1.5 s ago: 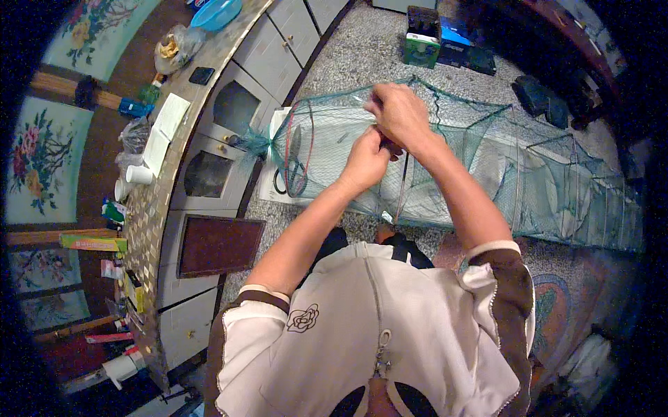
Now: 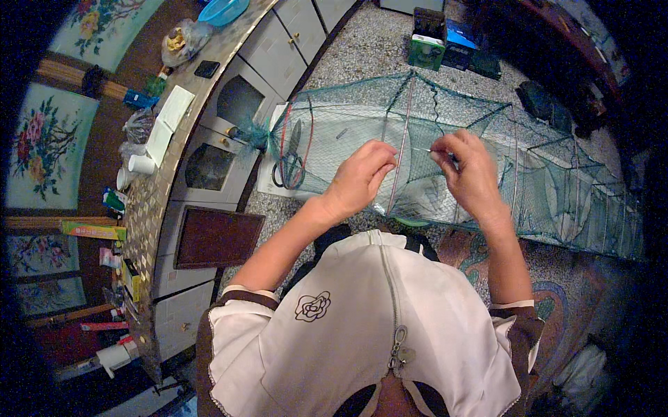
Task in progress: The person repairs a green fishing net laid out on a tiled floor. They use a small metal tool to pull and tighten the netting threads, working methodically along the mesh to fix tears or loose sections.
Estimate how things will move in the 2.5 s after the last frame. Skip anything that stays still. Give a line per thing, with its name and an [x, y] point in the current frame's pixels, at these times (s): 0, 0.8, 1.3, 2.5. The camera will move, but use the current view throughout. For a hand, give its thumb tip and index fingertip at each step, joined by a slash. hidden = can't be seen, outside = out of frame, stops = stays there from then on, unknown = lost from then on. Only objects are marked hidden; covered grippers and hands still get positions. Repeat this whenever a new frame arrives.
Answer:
green fishing net: [459, 165] [455, 165] [461, 159] [442, 165]
small thin silvery tool: [423, 149] [389, 155] hidden hidden
left hand: [390, 168]/[392, 163] [386, 166]/[384, 167] [398, 166]/[396, 143] [224, 86]/[225, 81]
right hand: [439, 156]/[442, 151] [395, 151]/[397, 145] [365, 128]/[364, 126] [457, 176]/[462, 178]

